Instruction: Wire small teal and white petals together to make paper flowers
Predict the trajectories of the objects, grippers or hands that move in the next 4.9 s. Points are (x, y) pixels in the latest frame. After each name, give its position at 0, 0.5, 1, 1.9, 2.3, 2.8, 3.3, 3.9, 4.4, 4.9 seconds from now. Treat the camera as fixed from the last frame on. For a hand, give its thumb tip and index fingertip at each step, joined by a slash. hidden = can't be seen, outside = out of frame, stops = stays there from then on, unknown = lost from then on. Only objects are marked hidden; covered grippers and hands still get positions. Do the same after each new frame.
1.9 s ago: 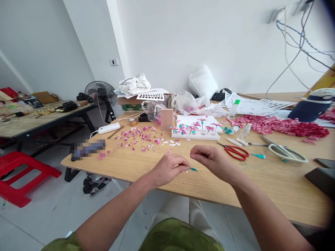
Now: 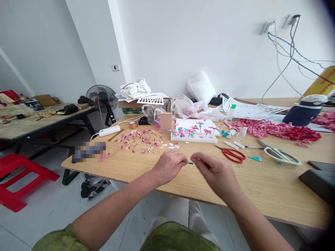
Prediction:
small teal petal on thin wire: (190, 163) (187, 156) (187, 156) (190, 168) (187, 160) (192, 165) (192, 170) (186, 159) (181, 152) (183, 151)
left hand: (186, 161)/(186, 166) (184, 156)/(184, 162) (183, 157)/(184, 161) (187, 165)/(187, 170) (183, 160)/(183, 163) (188, 165)/(189, 169) (187, 166)/(188, 172) (182, 160)/(182, 166) (178, 153)/(179, 158) (178, 151)/(180, 155)
right hand: (193, 161)/(191, 164) (191, 169)/(188, 172) (189, 167)/(187, 171) (199, 167)/(197, 172) (191, 173)/(189, 178) (189, 158)/(189, 163) (190, 160)/(189, 165) (187, 161)/(185, 166) (181, 165)/(179, 169) (182, 157)/(180, 161)

